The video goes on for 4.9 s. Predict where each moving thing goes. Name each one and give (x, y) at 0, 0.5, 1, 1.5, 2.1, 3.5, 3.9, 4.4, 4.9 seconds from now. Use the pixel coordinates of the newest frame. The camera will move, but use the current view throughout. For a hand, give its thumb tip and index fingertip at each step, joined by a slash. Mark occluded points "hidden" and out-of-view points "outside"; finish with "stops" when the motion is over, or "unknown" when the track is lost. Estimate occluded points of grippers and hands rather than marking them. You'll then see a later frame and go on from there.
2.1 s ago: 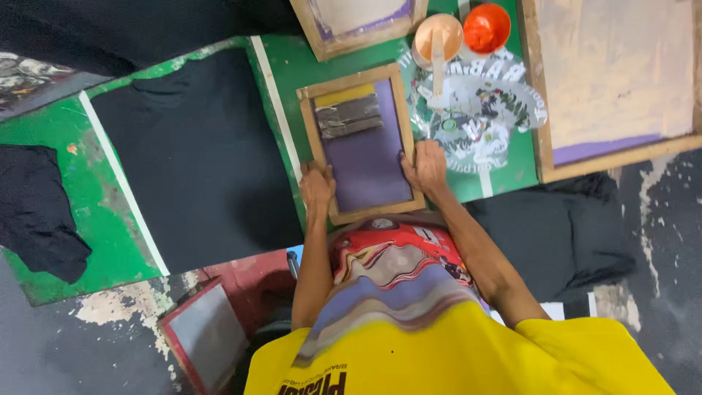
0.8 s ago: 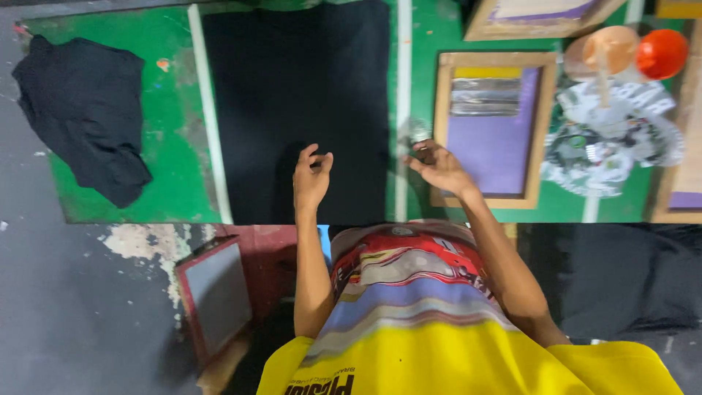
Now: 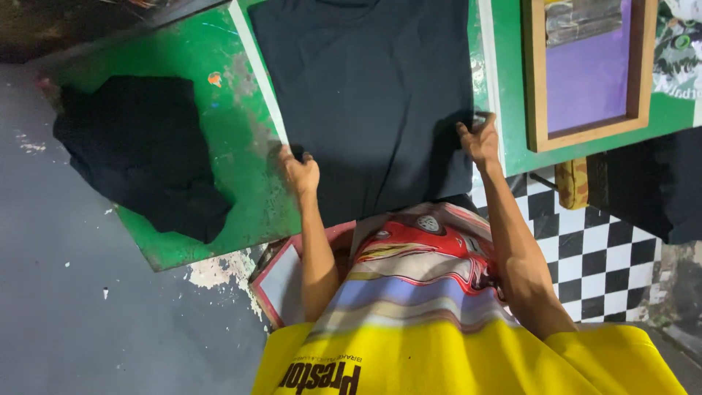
black T-shirt: (371, 110) (368, 107) (505, 166) (604, 245) (669, 228) stops
left hand: (304, 150)/(284, 142) (320, 150)/(316, 147) (446, 123)/(446, 116) (645, 174)/(644, 174) outside (408, 287)/(412, 280) (326, 290)/(329, 274) (241, 262)/(246, 247) (226, 225)/(229, 220)
right hand: (458, 124)/(477, 118) (472, 134)/(469, 135) (640, 249)/(641, 248) (682, 365)/(670, 356) outside (483, 249)/(471, 254) (405, 232)/(393, 222) (289, 196)/(286, 192) (226, 203)/(225, 202)

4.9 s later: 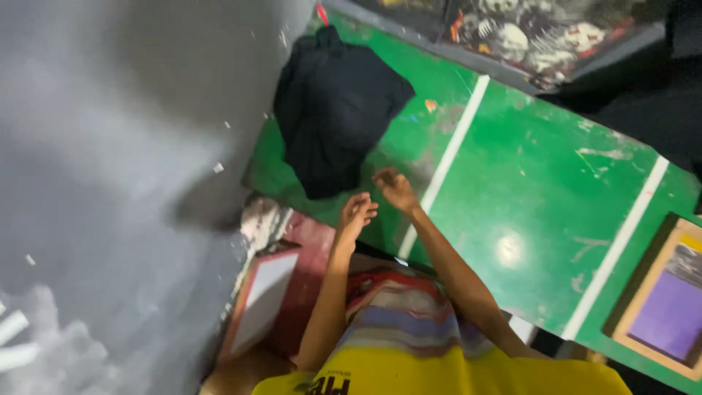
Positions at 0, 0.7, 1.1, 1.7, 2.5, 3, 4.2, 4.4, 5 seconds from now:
black T-shirt: (335, 110) (398, 144) (398, 180) (562, 312) (563, 337) (602, 372) (678, 382) (673, 388) (672, 388)
left hand: (368, 199)/(368, 196) (360, 182)/(362, 188) (409, 223)/(395, 202) (477, 309)/(491, 315) (476, 270)/(482, 265) (540, 286)/(547, 282) (593, 326)/(593, 327) (593, 312)/(591, 311) (603, 377)/(614, 328)
right hand: (378, 180)/(375, 178) (430, 223)/(427, 228) (417, 288)/(419, 280) (531, 321)/(543, 308) (497, 293)/(499, 283) (548, 310)/(552, 304) (592, 329)/(628, 313) (588, 339)/(593, 338) (619, 356)/(672, 338)

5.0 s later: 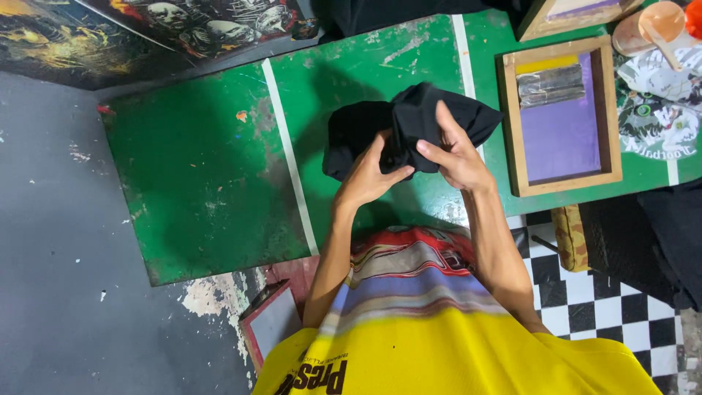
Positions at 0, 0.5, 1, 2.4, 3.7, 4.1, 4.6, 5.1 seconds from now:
black T-shirt: (406, 132) (401, 139) (381, 161) (395, 173) (392, 161) (393, 153) (405, 149) (390, 153)
left hand: (415, 169)/(399, 129) (332, 138)/(333, 98) (394, 158)/(387, 158) (401, 155)/(405, 144) (399, 147)/(384, 116) (383, 164)/(368, 138) (346, 147)/(351, 133) (364, 147)/(357, 139)
right hand: (420, 144)/(434, 99) (434, 142)/(447, 104) (398, 161)/(397, 160) (408, 160)/(412, 168) (407, 150)/(396, 129) (413, 158)/(419, 105) (427, 124)/(431, 109) (442, 117)/(419, 181)

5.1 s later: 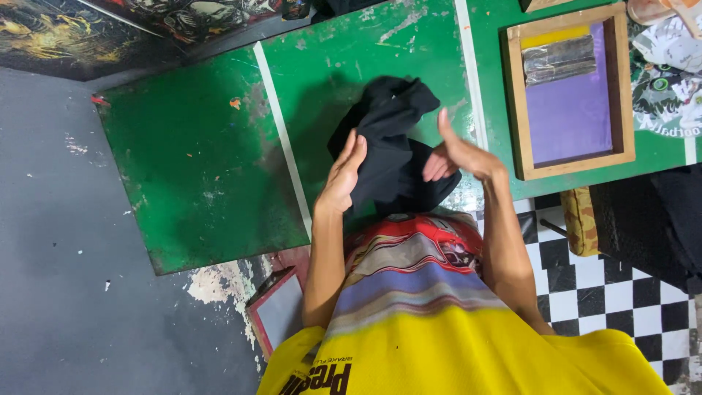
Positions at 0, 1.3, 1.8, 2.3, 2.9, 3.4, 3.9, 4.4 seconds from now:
black T-shirt: (389, 145) (380, 127) (381, 125) (377, 128) (385, 131) (383, 134) (384, 142) (386, 137)
left hand: (362, 140)/(355, 130) (371, 157)/(360, 157) (375, 164)/(370, 160) (357, 152)/(338, 139) (345, 172)/(342, 154) (334, 166)/(336, 157) (355, 166)/(352, 163) (370, 161)/(375, 156)
right hand: (443, 108)/(420, 174) (378, 154)/(378, 163) (367, 154)/(383, 143) (395, 134)/(401, 138) (443, 136)/(444, 118) (382, 204)/(385, 204) (392, 162)/(402, 157) (384, 155)/(401, 157)

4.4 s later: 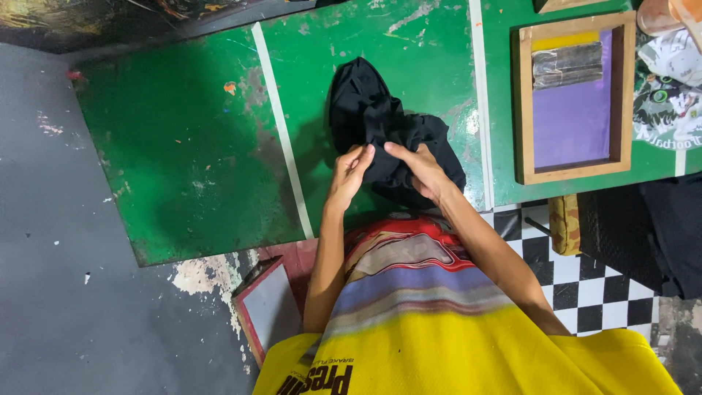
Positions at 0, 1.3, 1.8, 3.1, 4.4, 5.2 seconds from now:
left hand: (370, 153)/(375, 149) (381, 154)/(347, 133) (357, 159)/(330, 144) (383, 160)/(371, 125) (382, 150)/(391, 121) (395, 162)/(396, 139)
right hand: (387, 149)/(402, 151) (393, 147)/(399, 142) (404, 146)/(406, 140) (386, 172)/(387, 164) (467, 106)/(450, 102) (421, 116)/(434, 98)

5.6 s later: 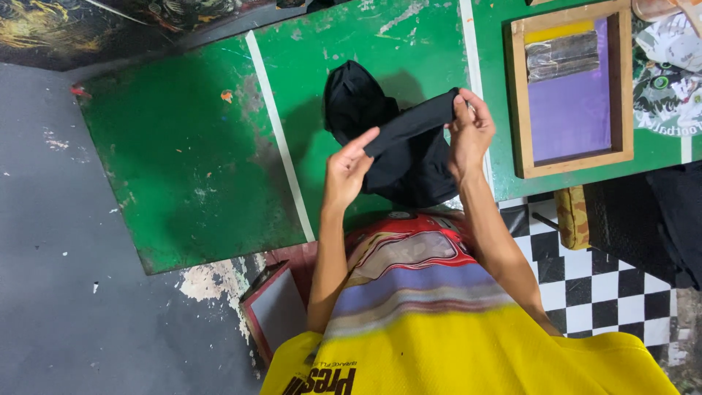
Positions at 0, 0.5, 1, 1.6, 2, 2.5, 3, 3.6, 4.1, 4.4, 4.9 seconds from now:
black T-shirt: (393, 137) (398, 140) (399, 144) (388, 139) (382, 137) (398, 139) (346, 123) (357, 120) (358, 123) (356, 123) (353, 128)
left hand: (369, 159)/(374, 132) (350, 121)/(355, 113) (405, 145)/(384, 83) (342, 135)/(347, 127) (358, 143)/(335, 96) (419, 159)/(425, 139) (345, 171)/(316, 130) (399, 171)/(401, 158) (374, 167)/(366, 171) (372, 170)/(352, 175) (388, 184)/(385, 195)
right hand: (458, 101)/(462, 93) (453, 99)/(455, 84) (400, 114)/(403, 110) (399, 141)/(394, 146) (399, 176)/(399, 171) (383, 192)/(380, 187) (418, 136)/(417, 131) (412, 163)/(408, 158) (411, 163)/(407, 166) (408, 168)/(406, 170) (405, 181)/(407, 185)

